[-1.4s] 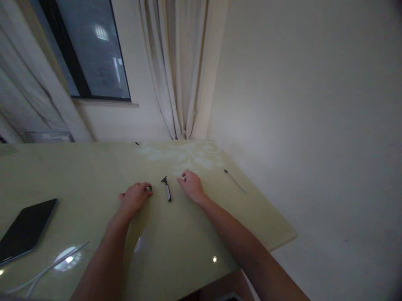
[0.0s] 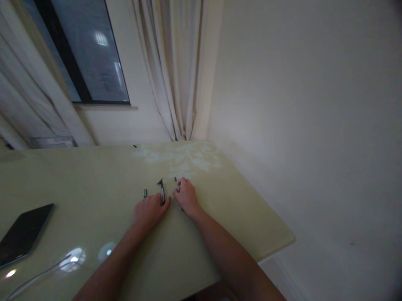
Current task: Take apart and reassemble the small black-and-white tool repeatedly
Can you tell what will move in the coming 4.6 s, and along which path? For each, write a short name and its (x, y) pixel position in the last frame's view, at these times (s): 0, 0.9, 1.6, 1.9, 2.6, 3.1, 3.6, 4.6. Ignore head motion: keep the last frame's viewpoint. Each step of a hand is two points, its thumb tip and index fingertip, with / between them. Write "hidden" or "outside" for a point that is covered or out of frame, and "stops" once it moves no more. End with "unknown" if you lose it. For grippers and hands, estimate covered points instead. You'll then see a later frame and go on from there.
black-and-silver razor handle: (163, 193) (160, 191) (181, 194) (184, 199) (214, 177) (217, 178) (206, 182) (191, 198)
black-and-green razor cartridge: (160, 181) (158, 180) (174, 191) (177, 196) (199, 178) (201, 179) (202, 180) (205, 181)
black-and-green razor cartridge: (145, 193) (145, 193) (145, 193) (145, 193) (145, 193) (145, 193) (145, 193) (181, 196)
left hand: (168, 197)/(160, 206) (164, 194)/(159, 203) (174, 193)/(175, 184) (181, 201)/(180, 190) (201, 184)/(200, 176) (203, 187)/(200, 174) (144, 194)/(137, 183) (183, 202)/(182, 190)
right hand: (178, 190)/(177, 185) (177, 181)/(178, 184) (180, 189)/(181, 200) (184, 194)/(186, 204) (218, 166)/(210, 176) (222, 166)/(214, 176) (208, 171)/(201, 181) (190, 194)/(186, 205)

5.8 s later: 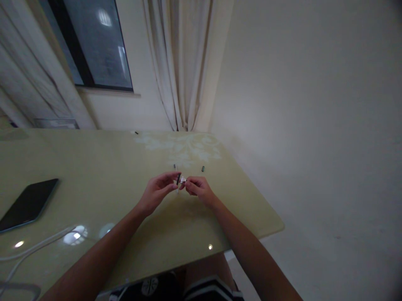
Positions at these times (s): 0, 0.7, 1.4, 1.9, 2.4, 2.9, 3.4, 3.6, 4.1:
black-and-silver razor handle: (187, 183) (187, 183) (188, 183) (188, 184) (191, 181) (194, 179) (192, 189) (193, 190) (195, 181)
black-and-green razor cartridge: (178, 179) (179, 181) (179, 181) (179, 182) (178, 183) (171, 180) (175, 190) (177, 188) (180, 178)
left hand: (179, 184)/(180, 175) (179, 186)/(181, 176) (178, 188)/(181, 176) (177, 188)/(181, 176) (177, 190)/(180, 176) (164, 184)/(177, 180) (169, 188)/(179, 194) (171, 187)/(179, 193) (180, 189)/(177, 172)
right hand: (185, 182)/(181, 190) (185, 184)/(180, 190) (185, 186)/(181, 191) (184, 186)/(181, 192) (188, 183)/(182, 188) (190, 181)/(184, 185) (176, 200)/(180, 194) (175, 197)/(182, 196) (180, 184)/(181, 184)

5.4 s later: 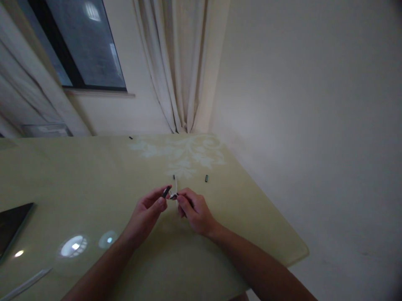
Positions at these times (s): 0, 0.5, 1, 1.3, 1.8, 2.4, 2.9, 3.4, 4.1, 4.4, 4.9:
black-and-green razor cartridge: (166, 192) (168, 196) (168, 198) (169, 199) (170, 198) (169, 200) stops
left hand: (165, 198)/(168, 187) (169, 202)/(170, 191) (169, 205)/(171, 192) (169, 206)/(171, 193) (171, 204)/(172, 191) (170, 206)/(173, 194) (170, 205)/(172, 193) (170, 206)/(170, 193) (170, 207)/(171, 193) (172, 207)/(171, 195) (172, 208)/(174, 197)
right hand: (178, 197)/(173, 201) (178, 201)/(173, 202) (178, 202)/(172, 204) (177, 202)/(170, 206) (178, 202)/(170, 203) (178, 202)/(171, 208) (179, 203)/(170, 205) (177, 204)/(168, 205) (179, 204)/(171, 208) (178, 204)/(171, 211) (177, 204)/(172, 212)

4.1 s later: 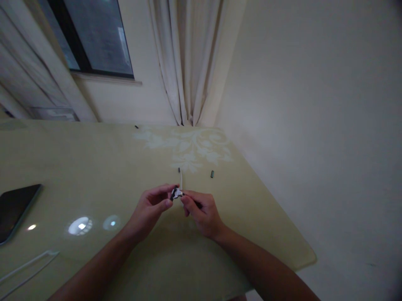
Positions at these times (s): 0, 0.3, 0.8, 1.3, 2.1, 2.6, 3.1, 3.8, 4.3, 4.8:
black-and-silver razor handle: (188, 198) (188, 198) (186, 198) (189, 196) (226, 171) (227, 174) (227, 177) stops
black-and-green razor cartridge: (212, 174) (212, 174) (212, 174) (212, 174) (212, 174) (212, 174) (208, 172) (180, 193) (182, 197) (183, 200)
black-and-green razor cartridge: (173, 194) (173, 195) (173, 195) (175, 195) (220, 163) (221, 164) stops
white toothbrush with dark bristles: (182, 185) (182, 185) (182, 185) (182, 185) (182, 185) (178, 186) (240, 160) (214, 170) (193, 188) (194, 189)
left hand: (173, 201)/(175, 187) (175, 201)/(175, 188) (175, 202)/(177, 191) (175, 202)/(177, 191) (183, 207)/(182, 198) (172, 188)/(168, 197) (204, 172)/(203, 169) (182, 197)/(180, 187) (182, 203)/(181, 189) (185, 207)/(184, 190)
right hand: (183, 198)/(174, 202) (182, 198)/(174, 204) (180, 198)/(174, 205) (182, 197)/(177, 201) (223, 168)/(223, 172) (213, 161)/(213, 170) (230, 153)/(224, 165) (199, 168)/(196, 175) (181, 191)/(178, 197) (183, 194)/(180, 200)

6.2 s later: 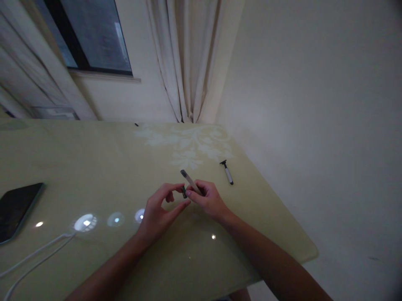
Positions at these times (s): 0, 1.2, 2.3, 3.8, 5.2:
black-and-green razor cartridge: (184, 192) (171, 180) (169, 184) stops
white toothbrush with dark bristles: (197, 190) (197, 178) (190, 189) (184, 195) (183, 196)
left hand: (185, 198)/(183, 186) (169, 184)/(174, 177) (166, 187)/(171, 176) (163, 185)/(169, 173) (163, 184)/(169, 174)
right hand: (186, 193)/(187, 195) (195, 179)/(189, 179) (182, 193)/(179, 198) (182, 195)/(179, 204) (182, 194)/(178, 204)

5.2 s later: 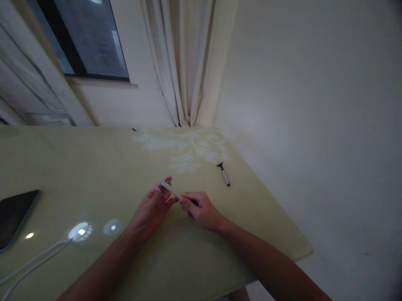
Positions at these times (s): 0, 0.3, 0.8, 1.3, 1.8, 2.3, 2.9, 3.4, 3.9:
black-and-green razor cartridge: (165, 186) (166, 187) (166, 186) (167, 185) (167, 184) (166, 184) (166, 181) (196, 178) (204, 170)
white toothbrush with dark bristles: (181, 198) (183, 197) (184, 195) (187, 192) (187, 191) (184, 194) (194, 178) (231, 160) (231, 169)
left hand: (161, 188)/(167, 177) (162, 187)/(170, 178) (164, 189)/(171, 179) (166, 189)/(170, 179) (164, 189)/(169, 179) (163, 189)/(168, 180) (166, 185)/(168, 178) (197, 183)/(197, 175) (206, 173)/(203, 168)
right hand: (180, 197)/(177, 207) (181, 196)/(178, 206) (182, 195)/(175, 203) (183, 193)/(175, 200) (182, 194)/(174, 200) (181, 195)/(174, 203) (193, 178)/(184, 184) (228, 159)/(225, 160) (231, 169)/(229, 170)

